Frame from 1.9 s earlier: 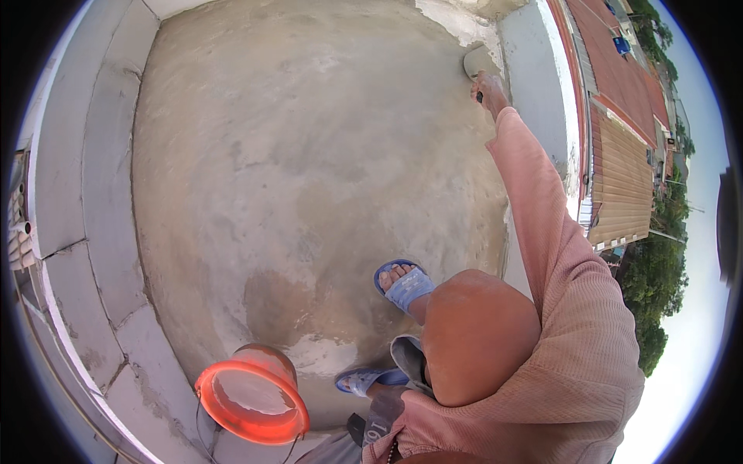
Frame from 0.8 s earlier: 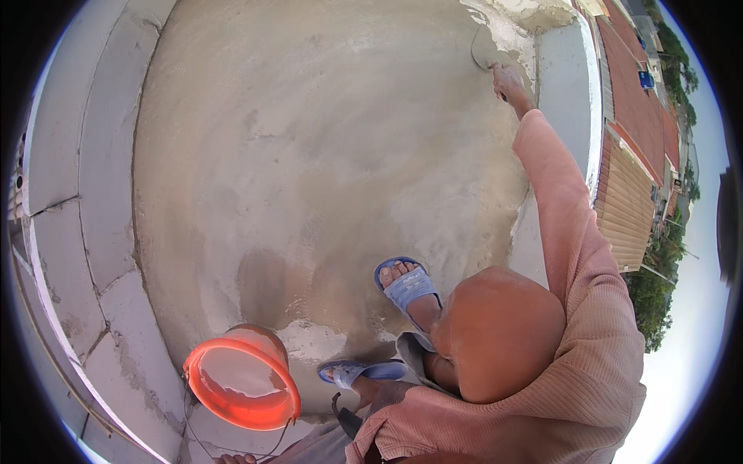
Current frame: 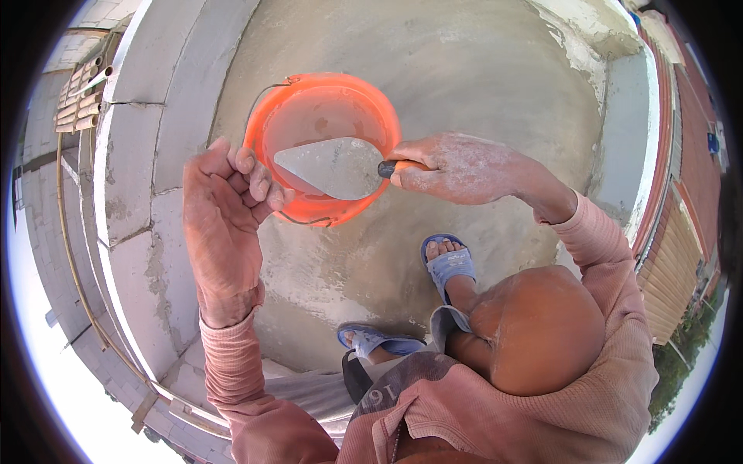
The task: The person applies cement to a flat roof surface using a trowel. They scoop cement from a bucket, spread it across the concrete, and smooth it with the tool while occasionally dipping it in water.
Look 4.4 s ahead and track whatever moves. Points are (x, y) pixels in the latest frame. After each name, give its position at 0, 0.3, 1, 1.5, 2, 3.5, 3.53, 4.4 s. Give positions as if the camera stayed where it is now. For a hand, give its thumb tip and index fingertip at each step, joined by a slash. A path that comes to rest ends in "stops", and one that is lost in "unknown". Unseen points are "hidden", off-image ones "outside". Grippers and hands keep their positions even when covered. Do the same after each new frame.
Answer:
orange plastic bucket with wire handle: (323, 142) (377, 96) (383, 96) (380, 101) (387, 98) (389, 97) (385, 97) (378, 101)
steel trowel with orange and black handle: (352, 168) (387, 133) (384, 138) (484, 72) (523, 69) (587, 98) (581, 95) (525, 45)
left hand: (206, 148)/(240, 170) (297, 59)/(323, 81) (281, 89)/(305, 96) (266, 94)/(293, 100) (264, 95)/(292, 101) (274, 99)/(292, 105) (275, 99)/(293, 105) (262, 106)/(281, 110)
right hand: (397, 170)/(402, 172) (407, 134)/(418, 151) (420, 149)/(418, 165) (522, 108)/(494, 113) (533, 81)/(528, 89) (580, 103)/(581, 108) (576, 103)/(579, 107) (543, 54)/(541, 63)

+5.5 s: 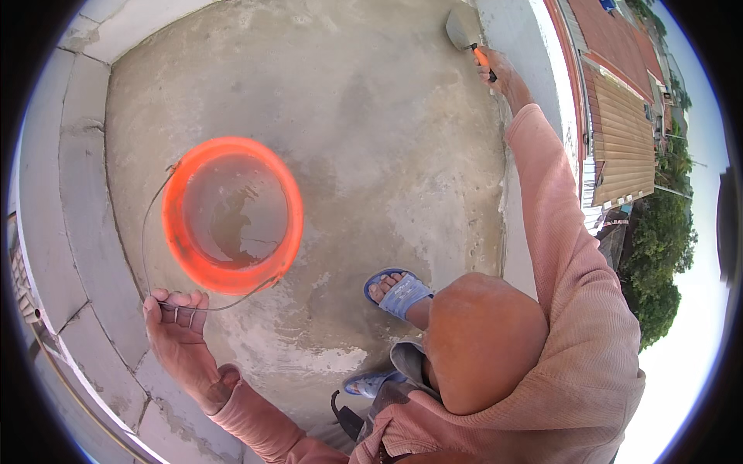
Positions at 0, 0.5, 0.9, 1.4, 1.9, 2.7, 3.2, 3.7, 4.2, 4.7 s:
orange plastic bucket with wire handle: (233, 215) (231, 212) (236, 210) (239, 214) (235, 214) (235, 212) (208, 319) (270, 456) outside outside
steel trowel with orange and black handle: (463, 36) (474, 26) (464, 33) (451, 149) (464, 137) (469, 67) (289, 50) (205, 209) (216, 323) (239, 390)
left hand: (151, 304)/(163, 293) (148, 304)/(162, 295) (151, 300)/(164, 288) (152, 296)/(168, 283) (148, 298)/(164, 281) (154, 302)/(168, 283) (176, 408)/(207, 420) outside outside outside
right hand: (481, 45)/(478, 52) (487, 30)/(485, 38) (470, 39)/(471, 48) (480, 169)/(478, 155) (487, 156)/(481, 166) (485, 83)/(485, 86) (296, 47)/(307, 43) (209, 184)/(216, 168) (225, 319)/(218, 304) (250, 388)/(245, 378)

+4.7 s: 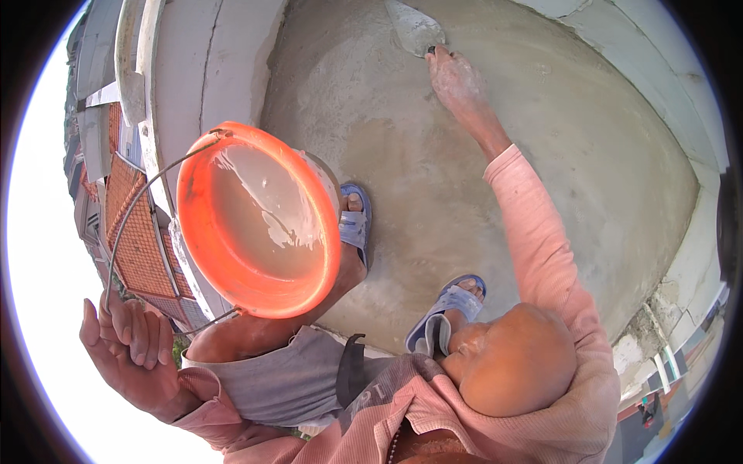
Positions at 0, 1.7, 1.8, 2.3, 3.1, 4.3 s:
orange plastic bucket with wire handle: (261, 218) (253, 229) (257, 228) (281, 183) (336, 143) (344, 156)
steel trowel with orange and black handle: (421, 36) (445, 28) (507, 56) (575, 100) (657, 280) (511, 205)
left hand: (83, 299)/(117, 335) (92, 302)/(123, 327) (93, 295)/(123, 321) (93, 231)/(116, 262) (121, 137)/(132, 181) (146, 124)/(155, 165)
right hand: (422, 60)/(431, 57) (452, 48)/(452, 51) (504, 75)/(500, 79) (568, 116)/(568, 114) (650, 277)/(646, 281) (505, 248)/(512, 230)

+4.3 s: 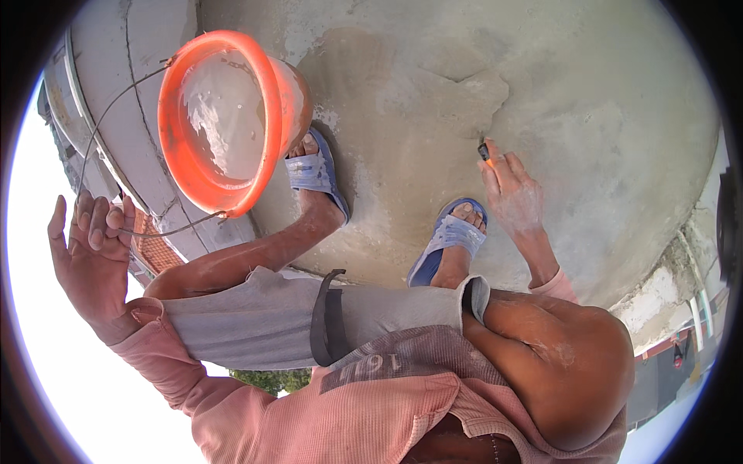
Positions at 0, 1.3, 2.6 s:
orange plastic bucket with wire handle: (230, 122) (203, 15) (203, 15)
left hand: (68, 196)/(84, 220) (194, 208)/(199, 191) unknown
right hand: (495, 165)/(501, 141) (199, 77)/(247, 43) unknown

